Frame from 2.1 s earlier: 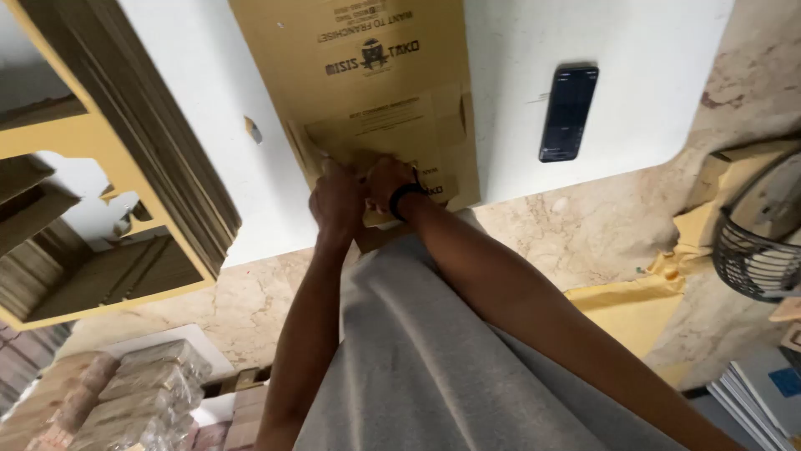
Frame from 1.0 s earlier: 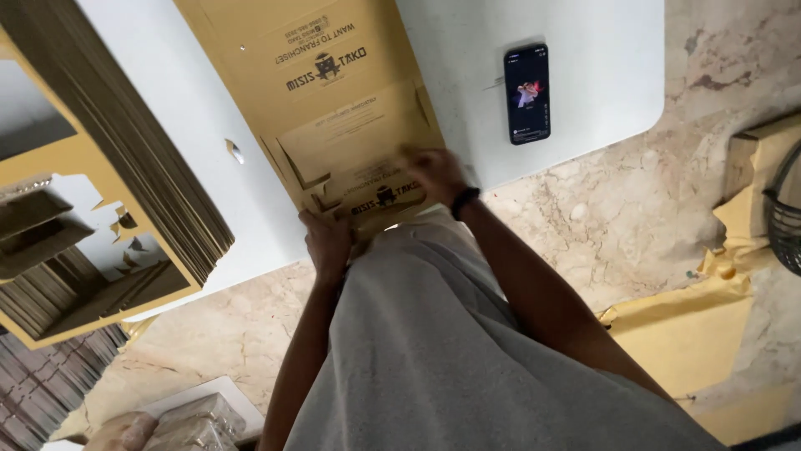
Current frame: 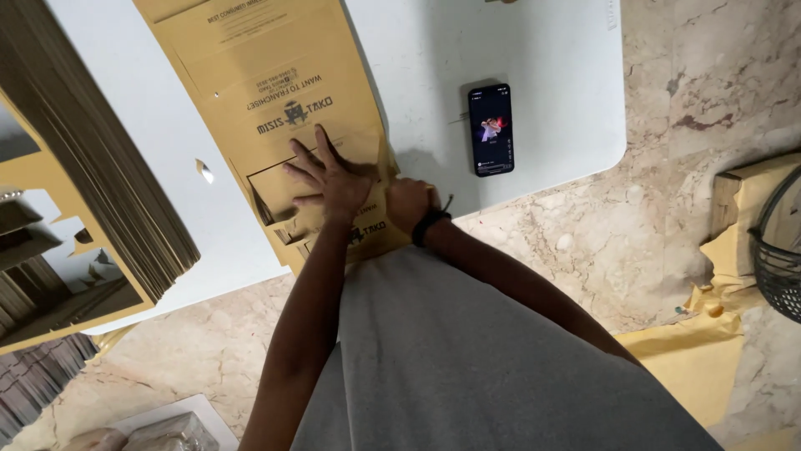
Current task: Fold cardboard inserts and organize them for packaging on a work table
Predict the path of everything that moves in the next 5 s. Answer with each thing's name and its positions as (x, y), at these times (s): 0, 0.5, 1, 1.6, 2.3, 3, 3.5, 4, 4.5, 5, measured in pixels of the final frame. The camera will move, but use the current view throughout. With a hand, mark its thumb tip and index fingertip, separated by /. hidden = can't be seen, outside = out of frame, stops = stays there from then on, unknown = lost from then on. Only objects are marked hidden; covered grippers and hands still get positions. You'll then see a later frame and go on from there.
die-cut printed cardboard sheets: (295, 115) (286, 114) (287, 110) (284, 110) (282, 105) (285, 111) (286, 112) (289, 110) (289, 114) (293, 122)
left hand: (373, 177)/(313, 128) (389, 178)/(324, 137) (391, 187)/(327, 135) (376, 183)/(324, 141) (335, 161)/(325, 130) (362, 188)/(326, 138) (358, 186)/(326, 140) (343, 176)/(330, 144) (372, 263)/(354, 232) (337, 216)/(331, 205)
right hand: (393, 198)/(400, 204) (401, 180)/(404, 176) (391, 173)/(401, 179) (374, 192)/(392, 199) (371, 168)/(377, 182) (365, 166)/(372, 181) (357, 176)/(372, 184) (360, 177)/(372, 172) (370, 172)/(370, 170) (397, 198)/(400, 193)

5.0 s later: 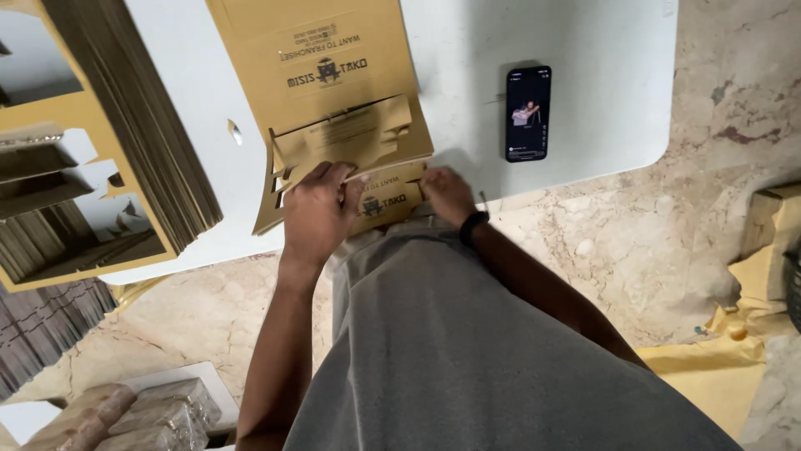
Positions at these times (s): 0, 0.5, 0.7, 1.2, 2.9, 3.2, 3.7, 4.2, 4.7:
die-cut printed cardboard sheets: (325, 85) (329, 82) (328, 81) (323, 69) (321, 19) outside (314, 131) (400, 75) (305, 98)
printed cardboard insert cutouts: (382, 198) (373, 200) (374, 198) (399, 192) hidden hidden hidden hidden hidden
left hand: (362, 183)/(357, 171) (368, 197)/(362, 189) (365, 184)/(359, 178) (350, 155)/(333, 150) (348, 152)/(347, 143) (263, 77)/(260, 21) outside unknown
right hand: (421, 177)/(424, 173) (396, 187)/(415, 186) (384, 182)/(393, 187) (415, 224)/(413, 207) unknown

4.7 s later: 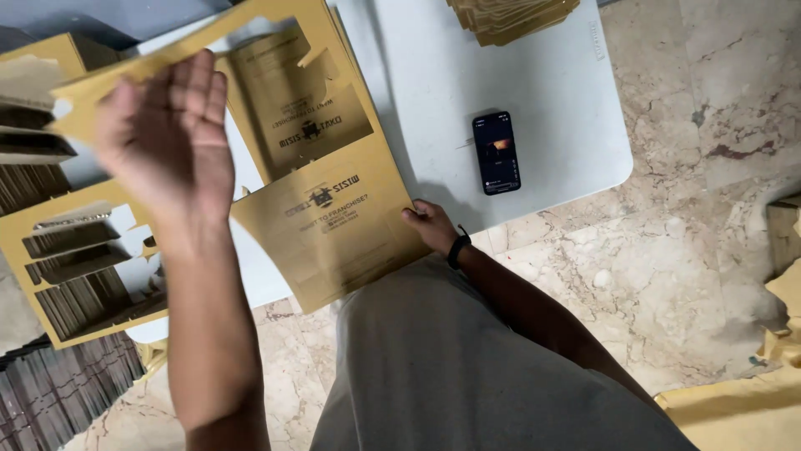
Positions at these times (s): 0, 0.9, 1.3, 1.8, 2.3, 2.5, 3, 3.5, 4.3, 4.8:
die-cut printed cardboard sheets: (294, 163) (328, 165) (332, 167) (326, 164) (324, 168) (323, 171) (322, 170) (324, 170) (339, 183) (326, 176)
left hand: (132, 86)/(166, 65) (293, 244)/(295, 241) (289, 241)/(289, 238) (279, 225)/(278, 224) (284, 215)/(287, 213) (296, 210)/(291, 216) (298, 218)/(291, 223) (293, 200)/(288, 218) (301, 232)/(293, 240) (296, 237)/(287, 225)
right hand: (403, 211)/(409, 212) (394, 220)/(412, 217) (396, 226)/(422, 218) (405, 239)/(422, 220) (313, 223)/(317, 232) (300, 215)/(311, 234) (297, 213)/(306, 229) (298, 212)/(309, 234) (324, 227)/(329, 241) (307, 229)/(316, 244)

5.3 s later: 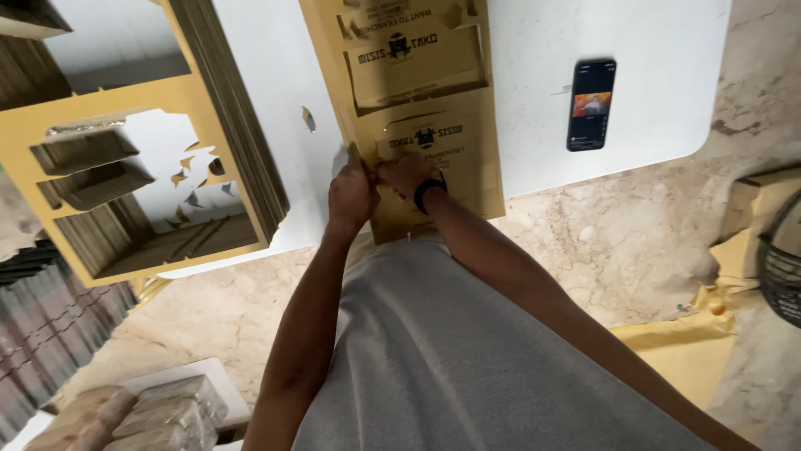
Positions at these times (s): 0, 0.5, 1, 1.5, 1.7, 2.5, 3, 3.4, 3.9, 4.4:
left hand: (372, 188)/(361, 174) (367, 202)/(351, 199) (377, 201)/(357, 194) (376, 192)/(359, 189) (374, 201)/(355, 201) (382, 192)/(367, 190) (393, 172)/(383, 174) (381, 161)/(364, 161) (403, 167)/(393, 138) (376, 168)/(348, 157)
right hand: (374, 173)/(386, 183) (372, 174)/(391, 194) (384, 175)/(392, 192) (383, 174)/(393, 196) (396, 196)/(410, 213) (393, 214)/(416, 218) (405, 211)/(416, 219) (387, 150)/(395, 175) (382, 168)/(405, 167) (451, 160)/(455, 178)

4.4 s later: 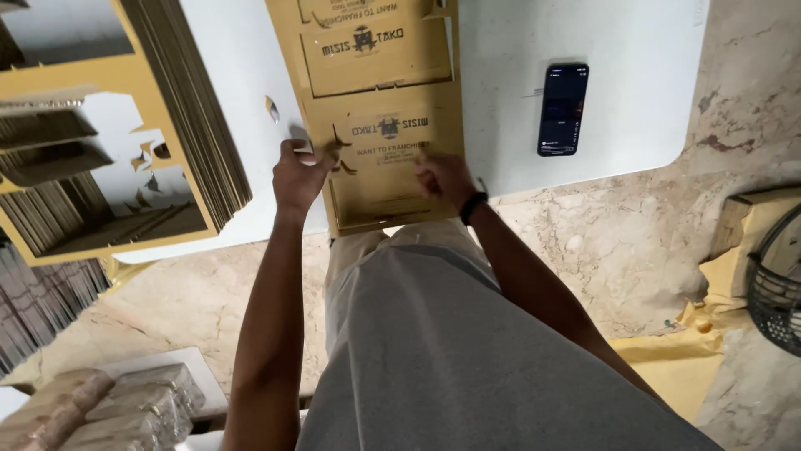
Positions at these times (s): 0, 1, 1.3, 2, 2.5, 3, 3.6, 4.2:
die-cut printed cardboard sheets: (379, 93) (380, 100) (377, 101) (386, 93) (381, 81) (380, 85) (381, 82) (379, 74)
left hand: (331, 162)/(304, 150) (414, 203)/(410, 213) (415, 209)/(412, 215) (436, 174)/(446, 149) (440, 189)/(442, 118) (447, 115)/(378, 67) (446, 109)/(377, 63) (444, 105)/(373, 60)
right hand: (412, 158)/(416, 177) (420, 203)/(400, 169) (416, 205)/(398, 168) (454, 202)/(467, 195) (461, 191)/(473, 181) (452, 109)/(460, 104) (449, 105)/(461, 107) (454, 123)/(461, 123)

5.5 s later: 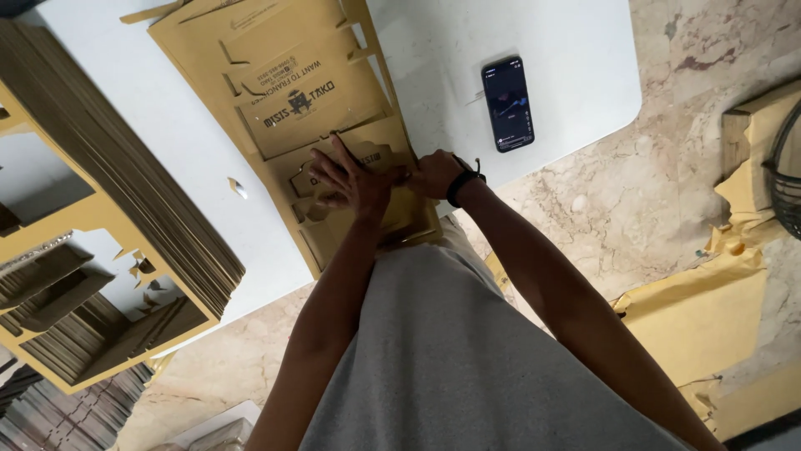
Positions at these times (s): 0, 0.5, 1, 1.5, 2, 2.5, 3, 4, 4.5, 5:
left hand: (400, 159)/(330, 138) (386, 149)/(328, 139) (380, 158)/(326, 139) (398, 184)/(358, 136) (399, 176)/(350, 137) (396, 174)/(349, 138) (399, 174)/(346, 136) (387, 157)/(331, 141) (385, 157)/(327, 143) (369, 178)/(319, 151)
right hand: (419, 180)/(428, 179) (413, 185)/(428, 187) (410, 191)/(426, 194) (414, 196)/(421, 179) (409, 183)/(411, 185) (400, 193)/(409, 196) (413, 176)/(413, 183) (391, 161)/(407, 163) (399, 154)/(397, 167) (393, 136)/(396, 156)

